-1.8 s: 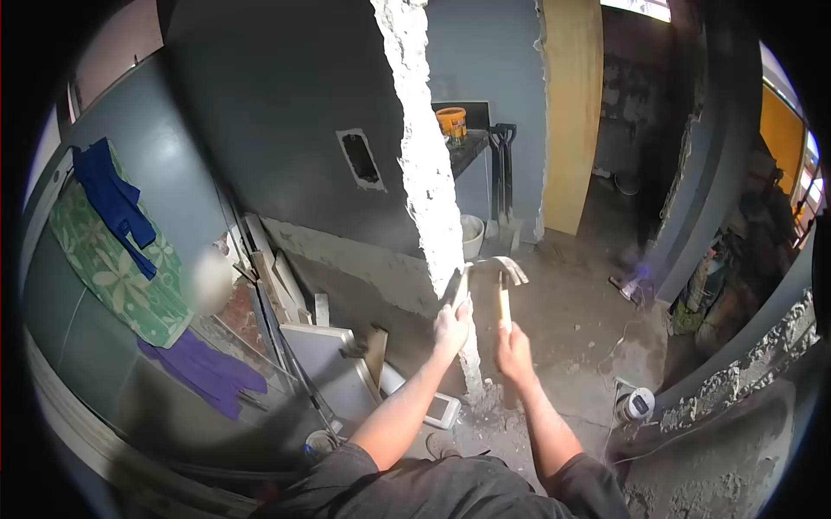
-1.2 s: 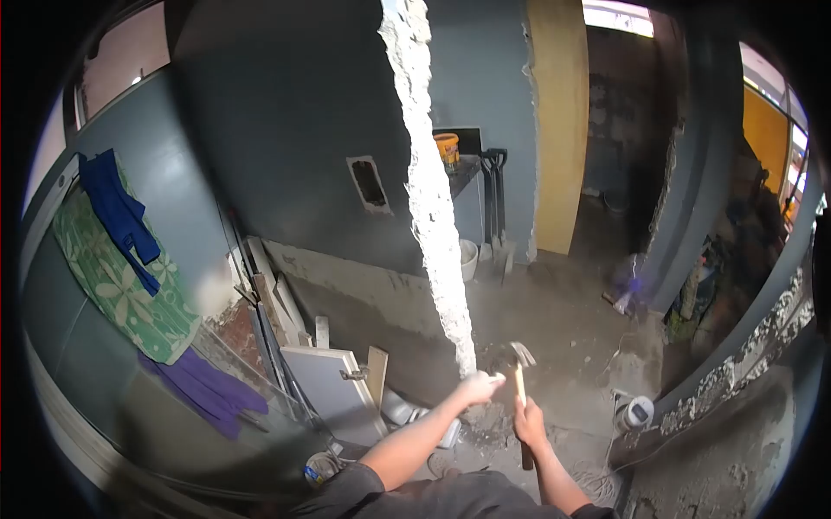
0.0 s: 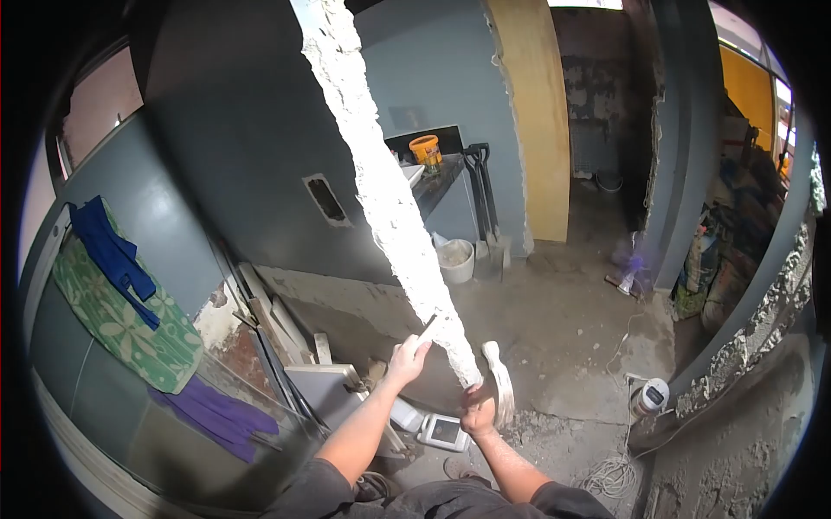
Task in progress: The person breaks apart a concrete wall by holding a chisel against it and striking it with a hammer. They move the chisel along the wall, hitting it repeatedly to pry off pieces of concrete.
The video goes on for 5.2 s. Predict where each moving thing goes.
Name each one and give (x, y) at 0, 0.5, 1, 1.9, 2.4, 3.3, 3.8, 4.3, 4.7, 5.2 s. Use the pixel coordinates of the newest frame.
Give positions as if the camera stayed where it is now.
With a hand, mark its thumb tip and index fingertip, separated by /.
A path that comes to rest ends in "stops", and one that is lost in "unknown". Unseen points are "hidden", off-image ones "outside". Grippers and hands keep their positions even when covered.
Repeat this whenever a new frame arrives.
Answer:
claw hammer with wooden handle: (491, 385) (464, 355) (472, 357) (531, 447) (551, 478) outside (535, 474) (512, 490) (495, 502) (471, 497)
pale metal chisel: (426, 331) (424, 333) (427, 330) (438, 349) (445, 361) (465, 356) (422, 441) (397, 417) (381, 400) (365, 423)
left hand: (428, 342)/(421, 346) (425, 340)/(417, 344) (428, 343)/(419, 349) (379, 502)/(376, 512) (440, 376)/(436, 366) (466, 364)/(455, 378) (416, 442)/(417, 454) (362, 493)/(361, 497) (376, 414)/(373, 414) (372, 433)/(371, 428)
right hand: (467, 398)/(467, 390) (462, 377)/(465, 370) (464, 378)/(470, 366) outside (547, 491)/(545, 495) outside (529, 488)/(533, 494) outside (480, 510)/(488, 513) (461, 505)/(470, 506)

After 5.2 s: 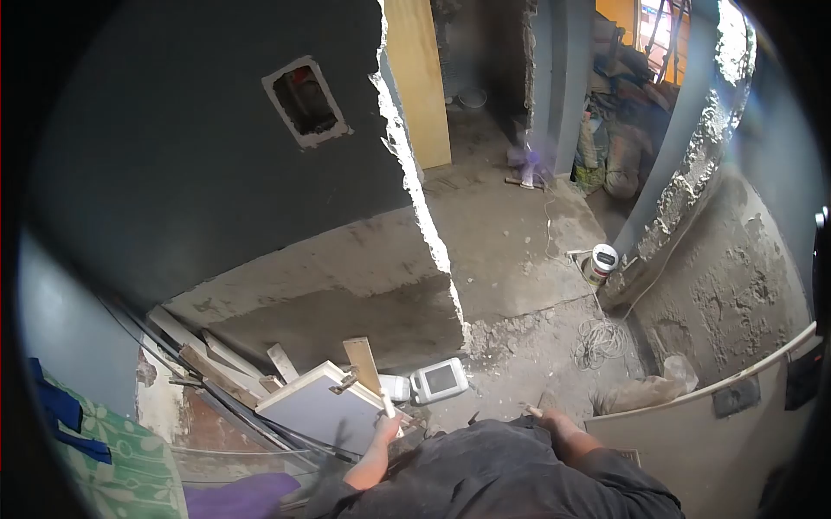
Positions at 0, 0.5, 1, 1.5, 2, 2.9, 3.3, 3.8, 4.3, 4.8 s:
claw hammer with wooden handle: (535, 411) (540, 409) (560, 379) (610, 364) (528, 235) (430, 162) (448, 151) (437, 134) stops
pale metal chisel: (390, 410) (372, 416) (400, 395) (411, 429) (449, 344) (508, 184) (495, 139) (455, 131) (446, 133) (447, 131)
left hand: (405, 415)/(397, 412) (386, 408)/(376, 413) (414, 385)/(406, 384) (403, 419)/(414, 412) (409, 268)/(398, 269) (499, 176)/(492, 181) (489, 137)/(479, 141) (449, 129)/(439, 134) (440, 132)/(432, 138) (441, 131)/(435, 136)
right hand: (534, 424)/(539, 421) (536, 420)/(541, 416) (564, 392)/(568, 393) (614, 371)/(622, 369) (547, 228)/(547, 227) (436, 152)/(436, 152) (451, 142)/(452, 150) (440, 128)/(442, 131) stops

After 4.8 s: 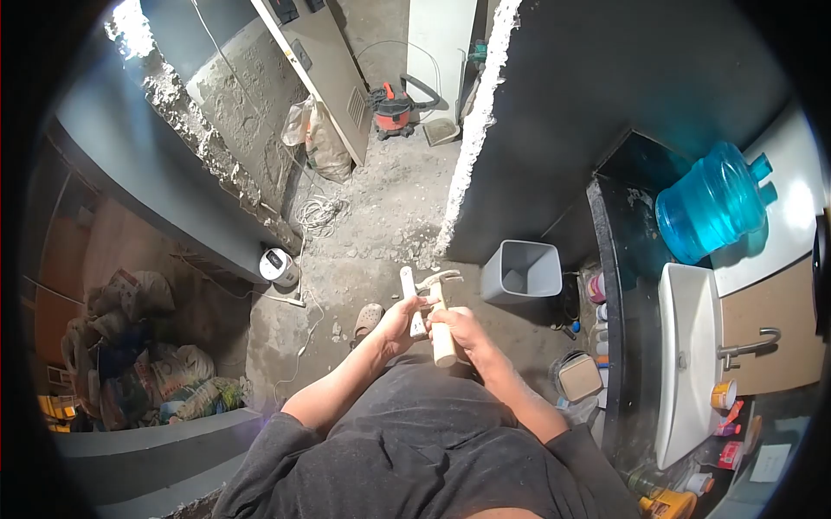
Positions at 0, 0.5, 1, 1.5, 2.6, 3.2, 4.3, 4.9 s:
claw hammer with wooden handle: (439, 309) (452, 301) (541, 262) (520, 321) (501, 285) (484, 230) (501, 184) (496, 169)
pale metal chisel: (412, 300) (409, 292) (423, 285) (431, 348) (415, 322) (463, 159) hidden hidden
left hand: (424, 299)/(437, 301) (425, 290)/(436, 296) (437, 290)/(440, 297) (427, 364)/(417, 364) (420, 336)/(413, 337) (461, 171)/(457, 170) (478, 152)/(471, 143) (483, 153)/(480, 154)
right hand: (432, 316)/(428, 320) (449, 300)/(443, 305) (504, 266)/(503, 268) (477, 304)/(474, 315) (474, 297)/(475, 306) (460, 227)/(464, 230) (483, 183)/(486, 180) (485, 175)/(484, 176)

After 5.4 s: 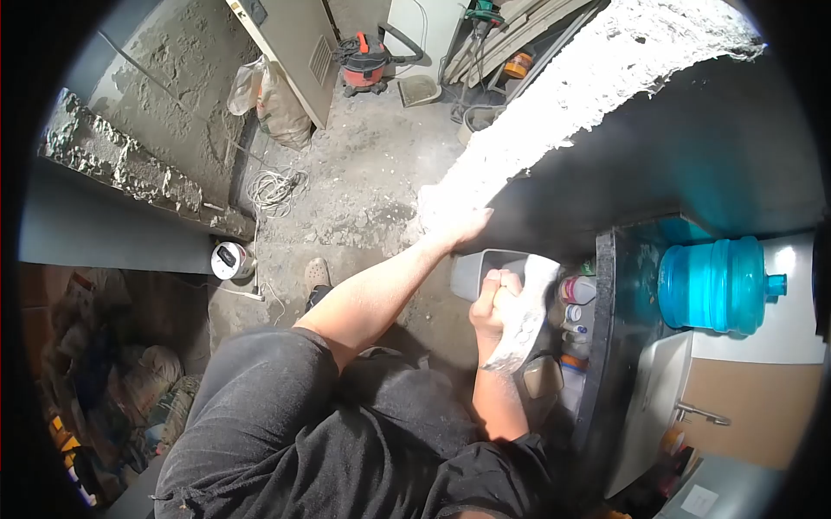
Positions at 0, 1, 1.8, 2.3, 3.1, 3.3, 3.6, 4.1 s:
claw hammer with wooden handle: (514, 301) (479, 243) (485, 235) (499, 265) (498, 338) (496, 337) stops
pale metal chisel: hidden hidden (465, 183) (472, 164) (400, 255) (396, 259) (401, 253) (404, 252)
left hand: (483, 209)/(474, 200) (485, 194)/(479, 191) (480, 193)/(480, 184) (472, 197)/(459, 206) (414, 268)/(406, 275) (409, 267)/(402, 274) (410, 262)/(406, 269) (415, 264)/(408, 271)
right hand: (491, 275)/(492, 277) (472, 253)/(475, 256) (475, 259)/(480, 261) (476, 283)/(477, 291) (482, 351)/(481, 356) stops

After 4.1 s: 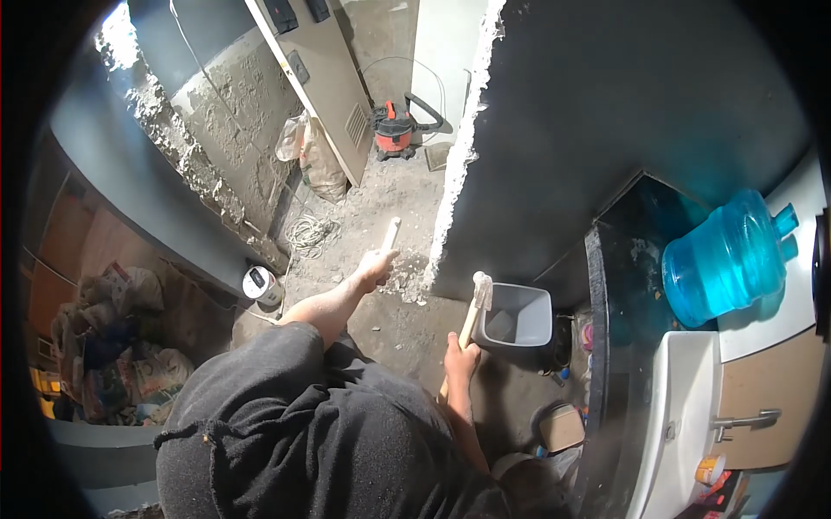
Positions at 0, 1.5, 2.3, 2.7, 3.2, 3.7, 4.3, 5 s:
claw hammer with wooden handle: (470, 320) (413, 237) (460, 205) (459, 206) (463, 207) (456, 198) (450, 183) (452, 252)
pale metal chisel: (388, 240) hidden (445, 172) (451, 175) (450, 173) (450, 170) (442, 167) (448, 175)
left hand: (398, 252)/(392, 259) (448, 188)/(446, 180) (442, 183)/(442, 187) (448, 184)/(445, 190) (447, 183)/(445, 190) (446, 180)/(444, 186) (439, 174)/(440, 179) (441, 184)/(438, 185)
right hand: (455, 332)/(457, 343) (420, 212)/(421, 223) (438, 221)/(443, 228) (430, 217)/(438, 230) (436, 221)/(439, 232) (429, 200)/(439, 208) (425, 197)/(435, 204) (427, 253)/(433, 258)

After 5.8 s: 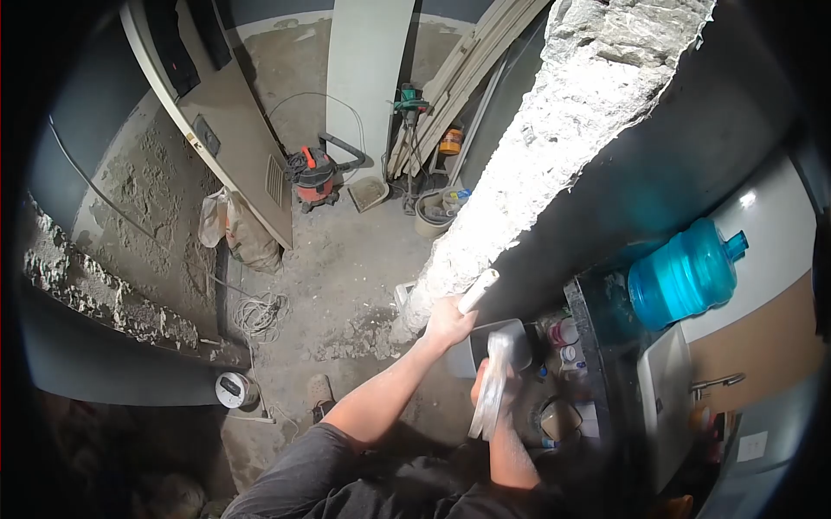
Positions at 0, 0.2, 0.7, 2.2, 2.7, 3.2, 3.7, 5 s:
claw hammer with wooden handle: (492, 383) (504, 374) (473, 328) (461, 308) (467, 391) (491, 400) (443, 412) (463, 446)
pale metal chisel: (475, 293) (471, 291) (455, 281) (443, 266) (451, 306) (466, 293) (370, 386) (385, 444)
left hand: (474, 309)/(470, 312) (471, 308)/(467, 309) (457, 299)/(454, 298) (442, 278)/(437, 281) (453, 313)/(449, 311) (471, 300)/(470, 299) (369, 404)/(359, 398) (385, 462)/(371, 463)
right hand: (480, 363)/(489, 365) (483, 363)/(490, 361) (467, 358)/(479, 355) (453, 332)/(459, 338) (457, 382)/(460, 392) (487, 374)/(493, 388) (444, 427)/(448, 424) (462, 456)/(460, 456)

